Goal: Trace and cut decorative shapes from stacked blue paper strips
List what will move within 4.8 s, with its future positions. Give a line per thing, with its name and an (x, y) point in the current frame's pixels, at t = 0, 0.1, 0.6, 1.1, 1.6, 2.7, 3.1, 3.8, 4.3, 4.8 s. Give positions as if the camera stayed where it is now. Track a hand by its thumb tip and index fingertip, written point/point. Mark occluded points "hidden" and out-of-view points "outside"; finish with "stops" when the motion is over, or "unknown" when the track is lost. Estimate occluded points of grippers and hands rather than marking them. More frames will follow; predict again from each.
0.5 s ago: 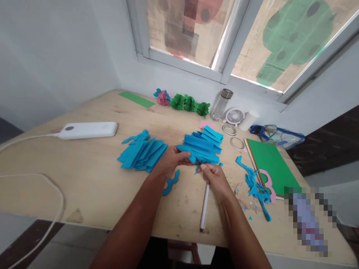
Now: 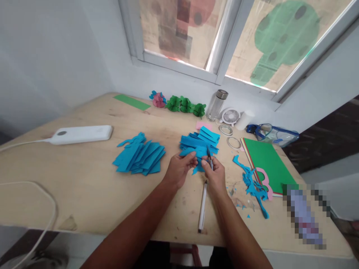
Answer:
small dark scissors: (210, 158) (214, 157) (211, 153) (198, 160) stops
right hand: (203, 160)/(202, 161) (206, 159)/(208, 164) (210, 157)/(204, 161) (200, 161)/(195, 170) stops

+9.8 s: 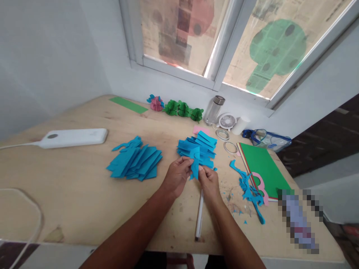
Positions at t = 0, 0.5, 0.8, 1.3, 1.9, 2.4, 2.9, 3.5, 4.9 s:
small dark scissors: (199, 167) (199, 167) (201, 167) (204, 165) (204, 161) (198, 165) stops
curvy blue paper cutout: (195, 160) (195, 160) (197, 160) (196, 159) (196, 156) (199, 154) (199, 153) (199, 152) (192, 150)
left hand: (195, 160)/(191, 162) (195, 160)/(191, 162) (196, 161)/(193, 162) (194, 158)/(190, 160) (194, 162)/(189, 160) (194, 159)/(189, 158) (194, 159)/(188, 159) (193, 158)/(188, 159) (190, 157)/(184, 155)
right hand: (199, 167)/(198, 179) (198, 167)/(197, 178) (199, 167)/(199, 179) (197, 168)/(196, 170) (204, 165)/(198, 171) (201, 165)/(193, 176) stops

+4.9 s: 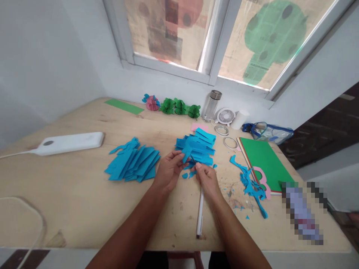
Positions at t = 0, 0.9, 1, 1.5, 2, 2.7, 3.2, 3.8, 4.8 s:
left hand: (186, 155)/(181, 154) (189, 155)/(185, 157) stops

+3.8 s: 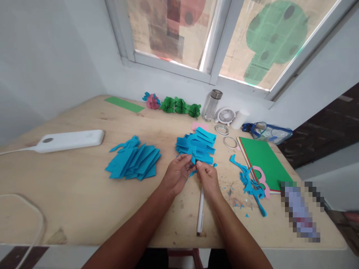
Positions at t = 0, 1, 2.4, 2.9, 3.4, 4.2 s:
small dark scissors: (196, 161) (197, 163) (198, 160) (220, 163) (221, 165) (218, 166)
curvy blue paper cutout: (192, 146) (190, 146) (183, 144) (173, 142) (167, 153) (167, 153)
left hand: (193, 157)/(189, 158) (191, 155)/(188, 158) (188, 154)/(184, 154) (174, 151)/(174, 147) (144, 160)/(147, 157) (123, 169)/(120, 167)
right hand: (198, 162)/(193, 175) (198, 162)/(196, 176) (202, 161)/(196, 170) (215, 163)/(214, 167) (218, 166)/(215, 168) (216, 166)/(214, 168)

